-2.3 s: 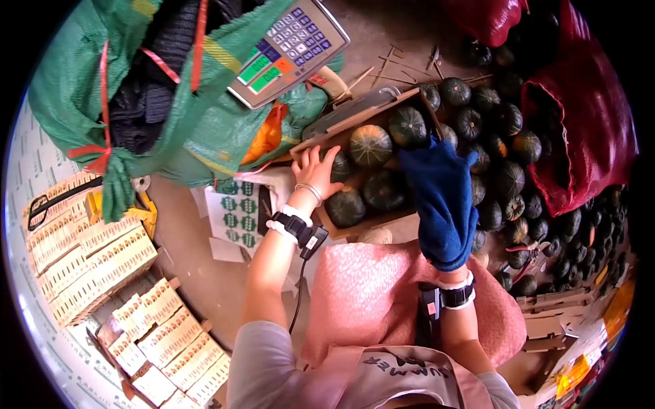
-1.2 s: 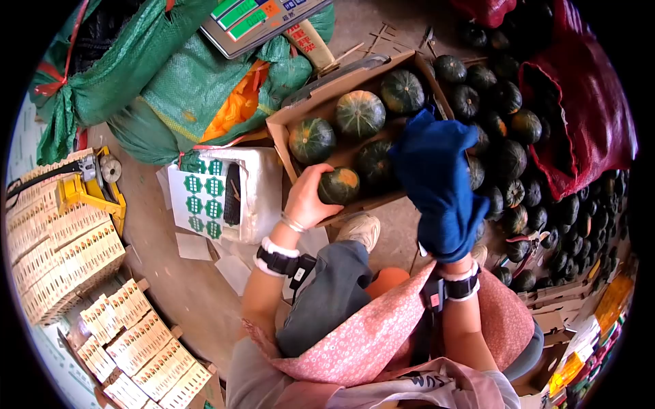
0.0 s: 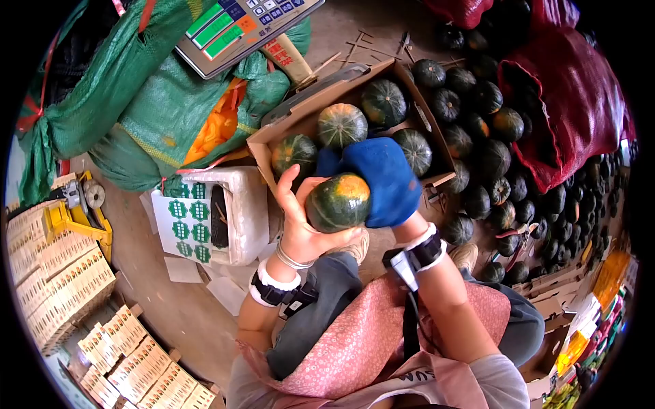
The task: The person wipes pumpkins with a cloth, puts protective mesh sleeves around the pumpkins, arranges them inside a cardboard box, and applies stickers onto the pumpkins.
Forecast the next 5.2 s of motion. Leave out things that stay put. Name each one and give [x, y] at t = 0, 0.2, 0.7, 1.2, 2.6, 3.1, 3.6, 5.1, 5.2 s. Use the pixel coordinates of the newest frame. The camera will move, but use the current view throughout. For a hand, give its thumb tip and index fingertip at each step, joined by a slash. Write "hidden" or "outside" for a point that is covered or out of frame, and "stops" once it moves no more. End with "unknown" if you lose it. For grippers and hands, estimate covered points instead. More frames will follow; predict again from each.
blue cloth: [383, 180] [376, 190] [397, 196] [381, 186] [397, 182] [411, 180] [398, 186] [409, 187] [416, 187]
green pumpkin with orange patch: [339, 202] [340, 202] [356, 191] [338, 199] [303, 194] stops
dark green pumpkin: [295, 156] [295, 156] [295, 156] [295, 156] [355, 180] [371, 192] [352, 192] [293, 146] [290, 148]
left hand: [354, 230]/[294, 162] [359, 224]/[318, 159] [370, 216]/[314, 145] [356, 215]/[339, 173] [361, 189]/[351, 140] [374, 216]/[382, 176] [340, 191]/[348, 152] [325, 149]/[298, 135] [336, 134]/[301, 133]
right hand: [350, 181]/[346, 160] [348, 184]/[349, 171] [354, 198]/[369, 160] [347, 190]/[356, 158] [366, 169]/[371, 134] [383, 185]/[383, 155] [370, 169]/[382, 147] [389, 204]/[412, 166] [401, 206]/[421, 173]

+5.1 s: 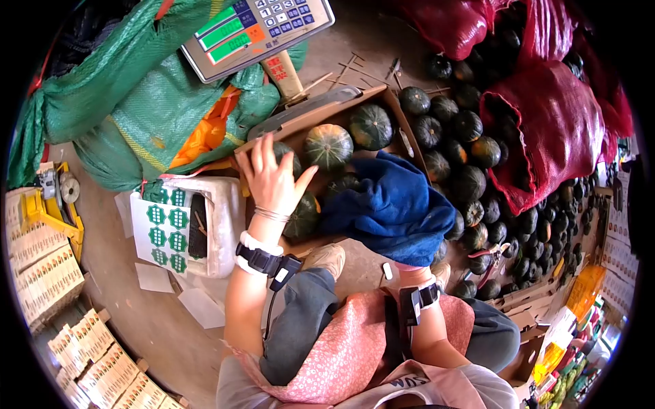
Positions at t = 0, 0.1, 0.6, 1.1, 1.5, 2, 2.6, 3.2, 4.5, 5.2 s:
blue cloth: [394, 208] [401, 209] [407, 207] [460, 228] hidden [527, 392] [529, 394] [567, 367] [552, 378] [537, 339]
pale striped green-orange pumpkin: [329, 147] [329, 147] [339, 152] [376, 211] [410, 249] [456, 304] [502, 368] [548, 317] [514, 322] [488, 287]
left hand: [313, 167]/[287, 151] [325, 153]/[289, 149] [342, 172]/[329, 137] [383, 239]/[342, 150] [421, 323]/[517, 338] [487, 362]/[544, 366] [483, 364]/[525, 358] [538, 347]/[553, 297] [497, 341]/[545, 306] [493, 327]/[487, 264]
right hand: [375, 223]/[397, 189] [385, 225]/[405, 195] [374, 208]/[388, 186] [373, 217]/[400, 180] [463, 386]/[557, 365] [481, 339]/[504, 330] [485, 374]/[501, 361] [544, 300]/[564, 290] [510, 324]/[526, 306] [475, 284]/[498, 255]

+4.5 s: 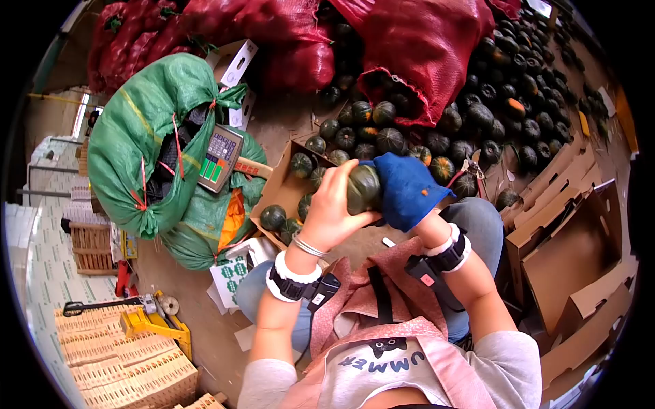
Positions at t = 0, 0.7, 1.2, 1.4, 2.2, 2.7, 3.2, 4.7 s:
blue cloth: [407, 190] [410, 194] [379, 190] [418, 180] [324, 165] [335, 174] [416, 116] [405, 34]
pale striped green-orange pumpkin: [360, 189] [357, 189] [300, 201] [286, 194] stops
left hand: [372, 213]/[354, 159] [338, 203]/[322, 178] [275, 203]/[291, 189] [276, 191]/[280, 187] [257, 266]/[250, 247] [285, 279]/[279, 254] [172, 181]/[171, 178] [275, 279]/[280, 265]
right hand: [379, 195]/[377, 173] [357, 194]/[364, 167] [302, 200]/[295, 165] [324, 187]/[327, 162] [295, 164]/[297, 161] [307, 173]/[305, 171] [367, 103]/[372, 86] [288, 285]/[287, 274]

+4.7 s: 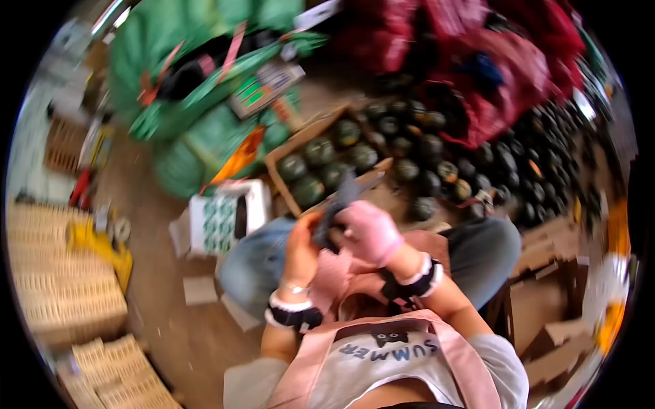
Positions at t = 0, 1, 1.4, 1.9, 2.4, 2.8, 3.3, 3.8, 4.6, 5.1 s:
pale striped green-orange pumpkin: [319, 151] [319, 151] [319, 151] [319, 151] [319, 151] [319, 151] [319, 151] [317, 136] [281, 284] [309, 269]
black foam mesh sleeve: [336, 213] [346, 218] [370, 238] [373, 244] [366, 261] [332, 273] [331, 166] [318, 143] [281, 284] [303, 258]
left hand: [314, 225]/[320, 212] [335, 237]/[335, 216] [354, 243]/[352, 227] [366, 242]/[352, 241] [357, 259]/[347, 253] [297, 261]/[306, 250] [312, 148]/[308, 151] [303, 115]/[300, 119] [246, 292]/[246, 293] [261, 268]/[264, 266]
right hand: [333, 236]/[339, 222] [372, 214]/[360, 213] [366, 239]/[357, 227] [363, 241]/[356, 222] [353, 258]/[355, 246] [344, 255]/[340, 253] [348, 150]/[345, 154] [328, 132]/[327, 134] [286, 261]/[282, 252] [314, 228]/[315, 228]

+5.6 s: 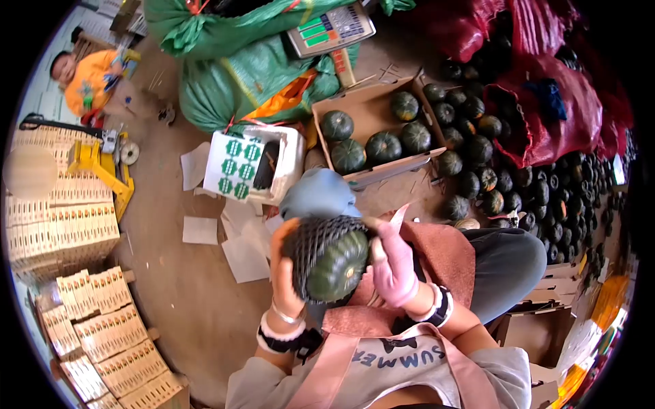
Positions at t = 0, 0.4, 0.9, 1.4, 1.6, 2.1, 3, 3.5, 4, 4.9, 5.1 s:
pale striped green-orange pumpkin: [330, 261] [371, 203] [364, 110] [368, 115] stops
black foam mesh sleeve: [315, 253] [372, 204] [363, 111] [367, 114] stops
black foam mesh sleeve: hidden hidden hidden hidden hidden hidden [301, 97] [384, 181] [386, 218] [390, 274] [396, 221]
left hand: [288, 258]/[286, 223] [366, 211]/[368, 177] [337, 135]/[332, 113] [265, 15]/[255, 4] [243, 31]/[246, 28] [262, 84]/[254, 79] [299, 132]/[282, 117] [374, 200]/[360, 190] [353, 208]/[365, 189] [370, 251]/[377, 248] [369, 195]/[382, 200]
right hand: [361, 253]/[367, 218] [363, 246]/[382, 158] [361, 123]/[366, 86] [358, 138]/[362, 99] [363, 133]/[374, 108] [396, 145]/[402, 131] [375, 173]/[379, 163] [388, 189]/[408, 178] [422, 219]/[412, 211] [411, 257]/[393, 260] [440, 193]/[415, 203]

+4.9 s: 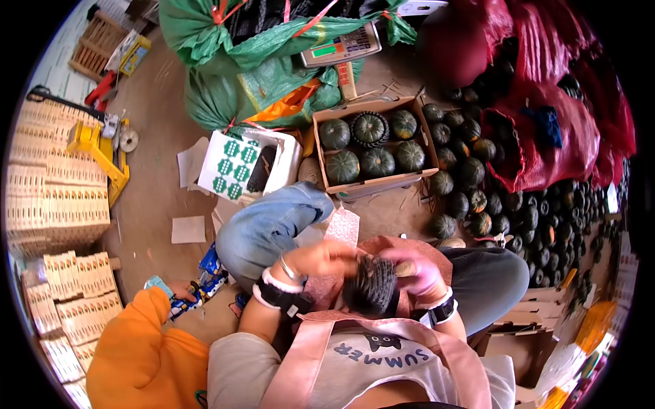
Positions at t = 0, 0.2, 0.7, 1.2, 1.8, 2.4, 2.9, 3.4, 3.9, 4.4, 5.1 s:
dark green pumpkin: [378, 163] [378, 163] [390, 161] [365, 149] [311, 237] [313, 239] [319, 234] [344, 255] [385, 163] [374, 158] [363, 166]
black foam mesh sleeve: [372, 286] [382, 235] [390, 161] [373, 170] [313, 248] [308, 232] [310, 230] [341, 256] [383, 164] [373, 158] [363, 166]
left hand: [354, 262]/[361, 260] [358, 208]/[370, 214] [379, 151]/[377, 147] [344, 136]/[333, 129] [263, 238]/[261, 230] [261, 225]/[263, 218] [269, 217]/[274, 212] [326, 254]/[331, 225] [366, 190]/[360, 184] [368, 203]/[359, 186] [302, 76]/[288, 80]
right hand: [393, 271]/[375, 273] [426, 213]/[401, 220] [406, 171]/[396, 153] [390, 154]/[380, 145] [340, 227]/[336, 215] [328, 197]/[334, 197] [364, 213]/[367, 188] [320, 324]/[362, 210] [381, 178]/[380, 143] [365, 174]/[372, 140] [362, 186]/[371, 178]

